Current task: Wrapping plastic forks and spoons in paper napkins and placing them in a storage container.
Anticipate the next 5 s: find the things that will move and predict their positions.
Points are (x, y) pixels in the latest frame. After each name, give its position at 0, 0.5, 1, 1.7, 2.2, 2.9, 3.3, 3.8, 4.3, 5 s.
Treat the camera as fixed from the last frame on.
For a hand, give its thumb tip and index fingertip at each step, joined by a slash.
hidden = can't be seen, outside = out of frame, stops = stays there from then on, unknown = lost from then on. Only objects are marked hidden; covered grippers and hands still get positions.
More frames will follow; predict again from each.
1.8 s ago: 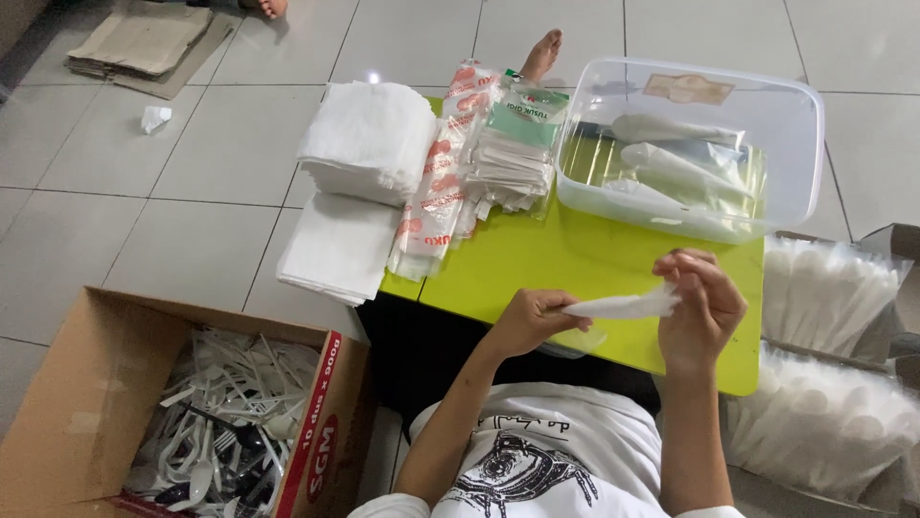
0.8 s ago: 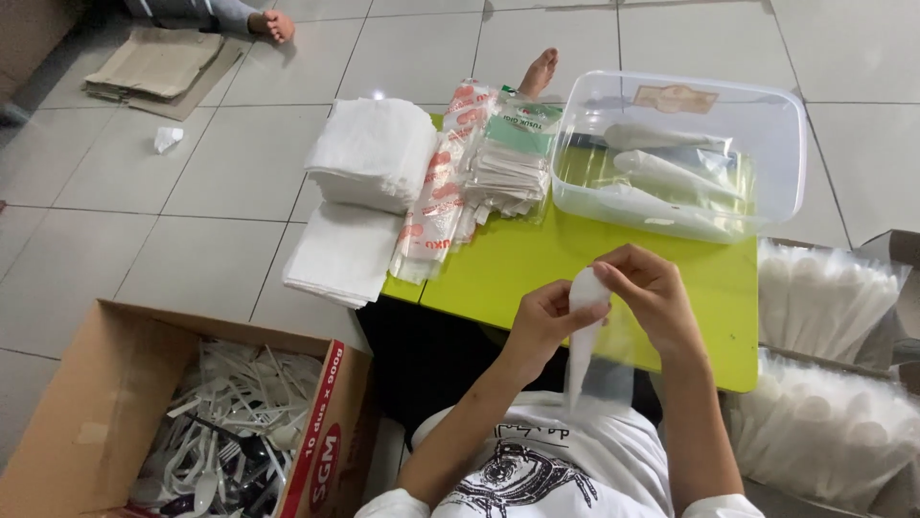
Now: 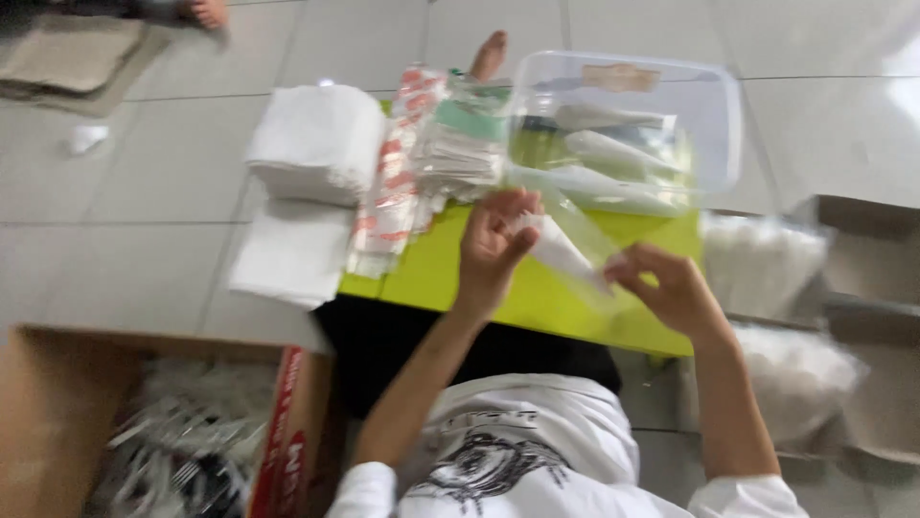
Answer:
napkin-wrapped cutlery in clear sleeve: (561, 252) (590, 150) (594, 169) (556, 151) stops
left hand: (532, 226)/(516, 190) (542, 114)/(534, 97) (573, 150)/(569, 126) (403, 254)/(427, 220) (173, 446)/(176, 445) (216, 427)/(222, 405) (213, 411)/(223, 397) (182, 414)/(182, 414) (185, 433)/(192, 431) (149, 395)/(145, 392)
right hand: (606, 278)/(606, 269) (650, 154)/(636, 153) (628, 184)/(623, 183) (543, 125)/(539, 97) (156, 385)/(144, 380) (223, 352)/(209, 360) (237, 375)/(239, 376) (216, 349)/(215, 345) (195, 355)/(179, 350) (151, 377)/(128, 354)

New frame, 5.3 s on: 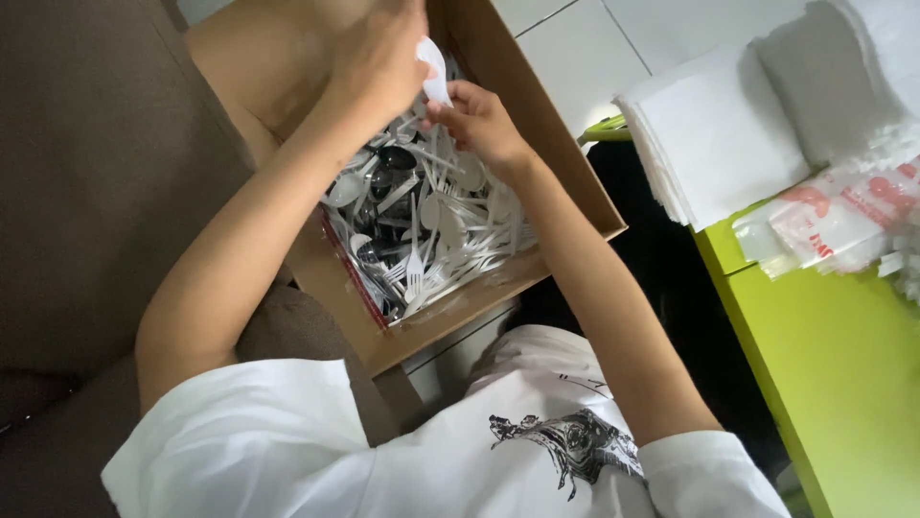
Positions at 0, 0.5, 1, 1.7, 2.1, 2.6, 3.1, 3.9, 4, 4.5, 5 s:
white plastic spoon: (438, 92) (447, 97) (440, 103) (441, 97) (428, 74) (531, 89) (759, 298) (911, 325) (912, 347) outside (915, 506)
white plastic fork: (427, 79) (444, 91) (435, 97) (438, 93) (424, 68) (529, 84) (761, 295) (917, 324) (917, 346) outside (917, 503)
white paper napkin: (714, 134) (714, 134) (714, 134) (714, 134) (714, 134) (714, 134) (730, 131) (775, 124) (787, 148) (887, 405) (903, 434)
left hand: (415, 61)/(414, 29) (458, 65)/(444, 77) (422, 73)/(436, 43) (421, 68)/(435, 61) (401, 25)/outside (530, 31)/(544, 10) (728, 182)/(748, 139) (755, 148)/(785, 82) (758, 174)/(806, 110) (827, 433)/(913, 391) (848, 466)/(900, 420)
right hand: (433, 106)/(429, 106) (438, 103)/(428, 101) (437, 112)/(436, 115) (435, 97)/(437, 118) (435, 92)/(422, 100) (531, 108)/(511, 92) (754, 315)/(729, 296) (900, 343)/(886, 315) (899, 363)/(892, 335) outside (893, 506)/(910, 501)

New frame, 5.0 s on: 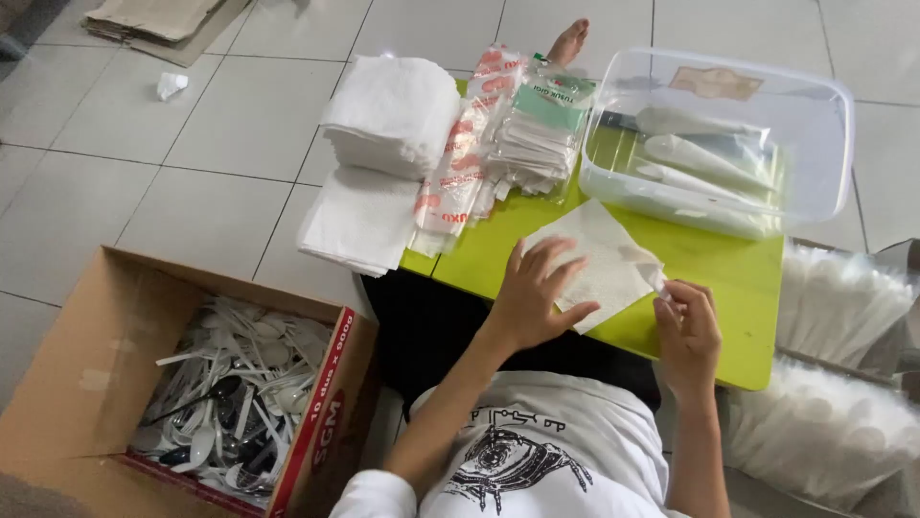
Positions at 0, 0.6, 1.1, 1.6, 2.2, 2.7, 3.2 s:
white plastic spoon: (663, 291) (601, 311) (590, 285) (583, 290) stops
white plastic fork: (661, 288) (600, 310) (588, 283) (582, 287) stops
left hand: (597, 306)/(587, 256) (589, 315)/(594, 305) (562, 286)/(572, 284) (554, 287)/(565, 285) (558, 290)/(565, 289) (556, 292)/(563, 292) (553, 296)/(567, 289)
right hand: (655, 302)/(659, 290) (608, 318)/(605, 309) (632, 300)/(631, 293) (632, 297)/(624, 289) (651, 300)/(633, 285) (640, 303)/(624, 290) (610, 305)/(611, 287)

